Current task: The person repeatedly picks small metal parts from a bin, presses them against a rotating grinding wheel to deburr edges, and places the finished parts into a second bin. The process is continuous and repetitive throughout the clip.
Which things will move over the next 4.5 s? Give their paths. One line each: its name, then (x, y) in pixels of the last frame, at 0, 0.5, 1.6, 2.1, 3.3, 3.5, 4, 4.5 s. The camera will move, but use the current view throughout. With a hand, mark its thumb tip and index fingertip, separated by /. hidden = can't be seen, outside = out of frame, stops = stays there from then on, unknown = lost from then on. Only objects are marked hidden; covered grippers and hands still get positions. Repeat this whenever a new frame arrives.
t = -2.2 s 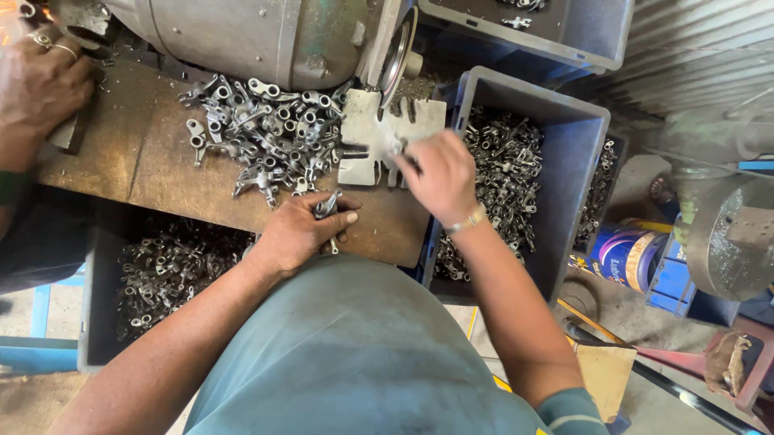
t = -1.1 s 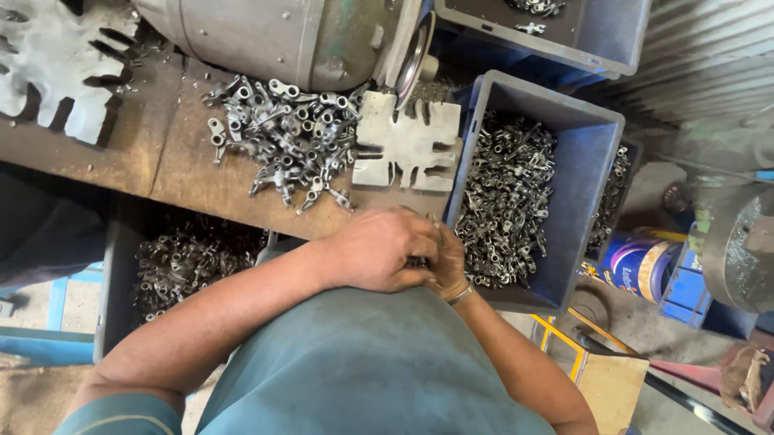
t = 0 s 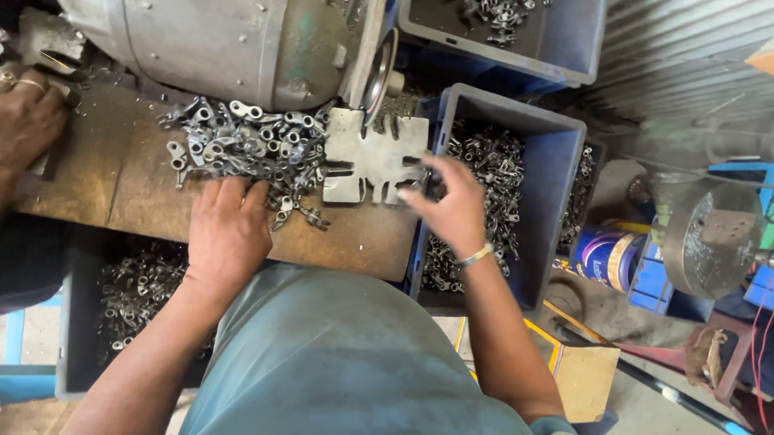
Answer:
metal rocker arm: (415, 187) (502, 111) hidden hidden hidden hidden hidden hidden
metal rocker arm: (311, 216) (329, 216) (375, 143) (371, 134) (311, 262) (288, 246) (283, 204) (263, 227)
left hand: (261, 210)/(264, 183) (328, 211)/(322, 202) (334, 238)/(329, 227) (333, 244)/(329, 232) (297, 275)/(303, 250) (276, 258)/(280, 223) (264, 212)/(271, 188) (248, 199)/(270, 205)
right hand: (409, 193)/(427, 163) (495, 109)/(512, 90) (361, 153)/(382, 139) (360, 138)/(387, 133) outside outside outside (507, 10)/outside

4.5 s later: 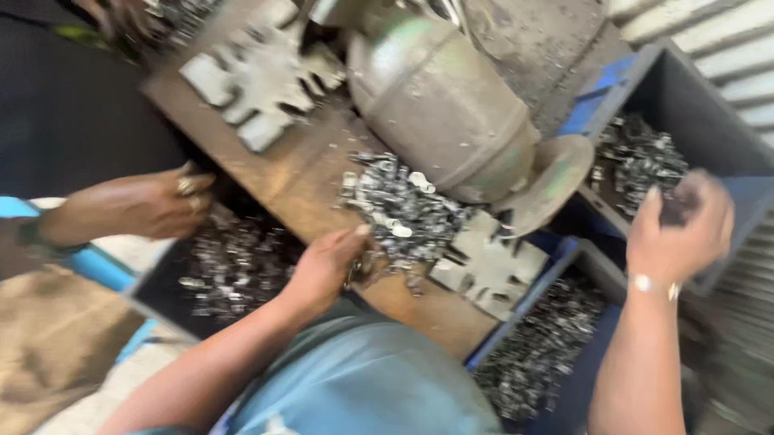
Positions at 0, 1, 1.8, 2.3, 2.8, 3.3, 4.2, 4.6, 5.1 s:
metal rocker arm: (360, 263) hidden (395, 299) (384, 296) hidden hidden hidden hidden hidden
metal rocker arm: (675, 208) (454, 284) (493, 253) (499, 248) (384, 266) hidden hidden hidden hidden
metal rocker arm: hidden hidden hidden hidden hidden hidden (444, 299) (473, 274) (487, 248)
bunch of metal rocker arms: hidden hidden hidden hidden hidden (369, 264) (409, 271) (433, 267) (414, 306)
left hand: (366, 238)/(376, 249) (432, 289)/(458, 265) (404, 310)/(409, 301) (395, 308)/(398, 299) (394, 279)/(399, 268) (383, 273)/(383, 262) (417, 278)/(416, 277) (446, 281)/(443, 272) (426, 323)/(424, 311)
right hand: (654, 208)/(681, 193) (440, 261)/(453, 240) (472, 247)/(500, 255) (485, 236)/(512, 250) (440, 270)/(448, 258) (408, 214)/(413, 197) (433, 308)/(464, 296) (464, 279)/(483, 269) (470, 248)/(493, 253)

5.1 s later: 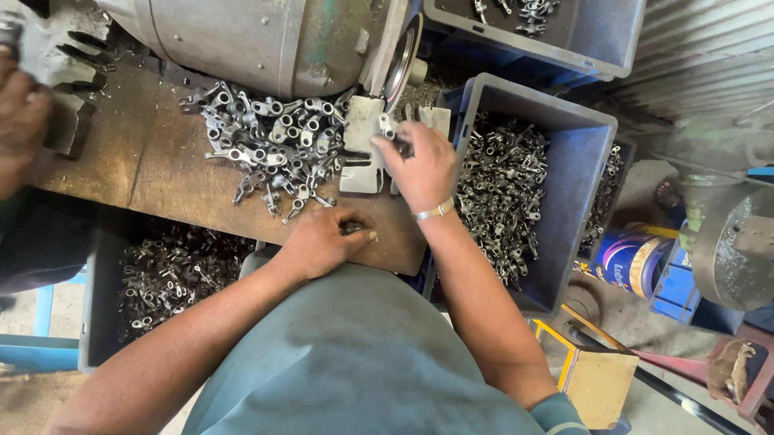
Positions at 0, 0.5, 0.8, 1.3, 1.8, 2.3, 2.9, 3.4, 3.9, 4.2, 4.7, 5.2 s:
metal rocker arm: (391, 130) (393, 125) (367, 196) (311, 219) hidden hidden hidden hidden hidden hidden hidden hidden
bunch of metal rocker arms: (352, 227) (344, 227) (324, 208) (282, 223) (284, 214) (322, 149) (332, 163) (345, 187) (325, 244) (324, 218) (279, 237) (310, 202)
metal rocker arm: hidden hidden hidden hidden hidden (396, 170) (377, 173) (389, 130) (392, 123) (378, 201) (294, 232) hidden
metal rocker arm: hidden hidden hidden hidden hidden hidden hidden hidden hidden hidden (321, 188) (350, 186)
left hand: (370, 236)/(367, 227) (366, 236)/(355, 232) (350, 218)/(350, 183) (312, 232)/(305, 218) (275, 183)/(283, 188) (326, 157)/(323, 136) (357, 169)/(354, 158) (370, 181)/(372, 177) (345, 214)/(345, 215) (348, 221)/(346, 197) (282, 227)/(283, 222) (338, 203)/(336, 189)
right hand: (374, 139)/(400, 132) (378, 129)/(404, 125) (364, 207)/(388, 196) (346, 150)/(319, 132) (331, 148)/(315, 135) (376, 160)/(383, 149) (375, 182)/(379, 163) (374, 135)/(398, 125) (375, 124)/(404, 121) (370, 204)/(385, 194) (328, 186)/(311, 165) (357, 190)/(355, 172)

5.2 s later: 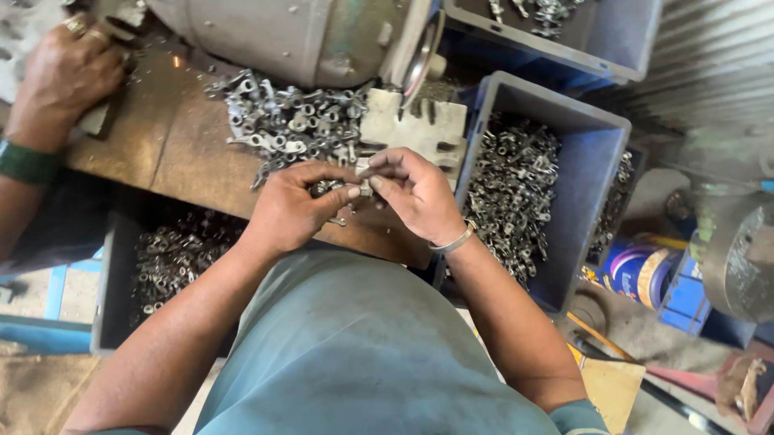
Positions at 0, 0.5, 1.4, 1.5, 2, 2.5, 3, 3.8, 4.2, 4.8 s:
bunch of metal rocker arms: (327, 190) (348, 196) (335, 235) (334, 234) (372, 199) hidden hidden hidden hidden hidden
metal rocker arm: (365, 176) (402, 144) (410, 119) (413, 130) (405, 196) hidden hidden hidden hidden hidden
metal rocker arm: hidden hidden hidden hidden hidden (474, 251) (451, 243) hidden hidden hidden
metal rocker arm: hidden hidden hidden hidden hidden hidden hidden (390, 192) (407, 128) (410, 119)
left hand: (353, 192)/(352, 178) (374, 163)/(375, 161) (354, 211)/(358, 208) (357, 213)/(361, 205) (394, 204)/(398, 188) (626, 24)/(589, 5) (325, 131)/(327, 102) (396, 200)/(387, 159) (324, 163)/(322, 139) (282, 163)/(294, 140)
right hand: (372, 180)/(371, 162) (396, 149)/(411, 137) (395, 121)/(422, 117) (400, 135)/(426, 131) (415, 208)/(424, 205) (453, 233)/(463, 230) (431, 233)/(438, 236) (379, 219)/(395, 183) (386, 132)/(415, 123) (393, 124)/(422, 122)

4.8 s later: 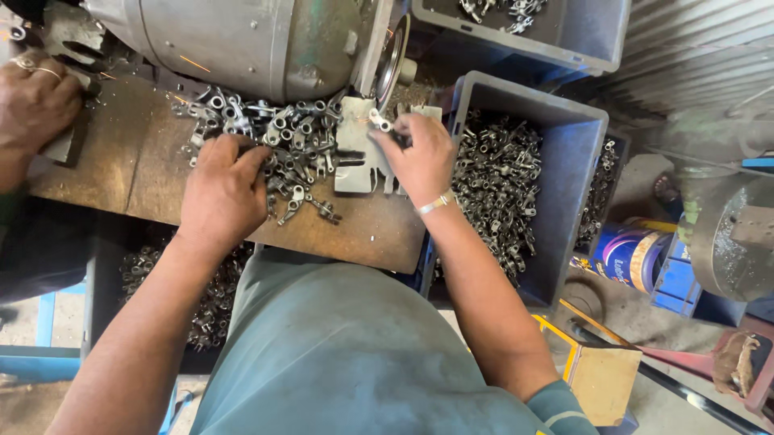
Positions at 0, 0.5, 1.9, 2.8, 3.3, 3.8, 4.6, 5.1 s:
metal rocker arm: (385, 124) (382, 204) hidden hidden hidden hidden hidden hidden
metal rocker arm: (248, 151) (347, 191) (485, 61) hidden hidden hidden hidden hidden
metal rocker arm: (323, 210) (323, 210) (323, 210) (393, 147) (382, 122) (356, 204) (318, 205) (359, 182)
metal rocker arm: hidden hidden (246, 183) (320, 220) (323, 227) (317, 213) hidden hidden
left hand: (257, 177)/(268, 153) (341, 195)/(347, 169) (267, 186)/(249, 168) (342, 223)/(338, 210) (342, 232)/(337, 219) (345, 209)/(336, 186) (303, 208)/(311, 185) (347, 199)/(350, 171)
right hand: (368, 130)/(397, 126) (372, 202)/(380, 174) (469, 98)/(478, 83) (373, 151)/(400, 139) (365, 123)/(393, 121) (368, 203)/(365, 200) (351, 212)/(347, 192) (363, 182)/(372, 168)

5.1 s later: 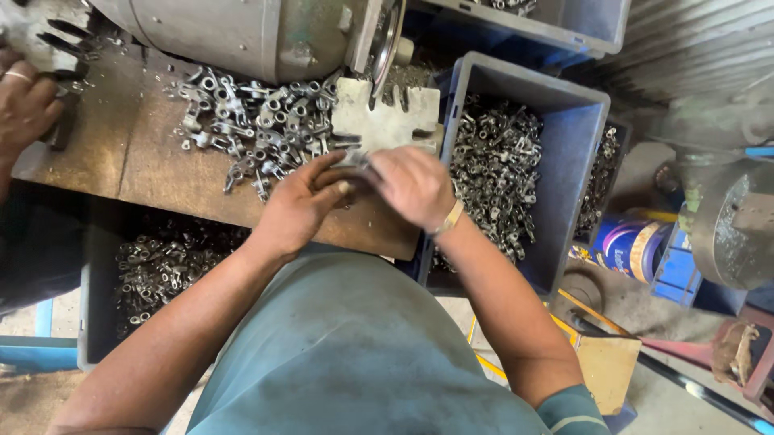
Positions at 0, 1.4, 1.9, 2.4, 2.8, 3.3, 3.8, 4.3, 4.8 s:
metal rocker arm: hidden (276, 219) (316, 211) (328, 170) (336, 205) (339, 209) (333, 216) (276, 201) (260, 208)
metal rocker arm: hidden (327, 189) (357, 180) (389, 140) (380, 117) (380, 110) (376, 104) (321, 188) (309, 194)
left hand: (344, 184)/(347, 156) (303, 213)/(306, 215) (347, 203)/(342, 182) (359, 161)/(355, 150) (360, 204)/(359, 194) (362, 209)/(362, 198) (354, 216)/(356, 206) (309, 201)/(314, 181) (288, 199)/(295, 185)
right hand: (360, 166)/(369, 152) (332, 205)/(330, 182) (360, 189)/(370, 159) (376, 147)/(394, 130) (367, 127)/(388, 116) (365, 114)/(387, 111) (358, 104)/(388, 98) (334, 191)/(347, 169) (323, 138)/(341, 119)

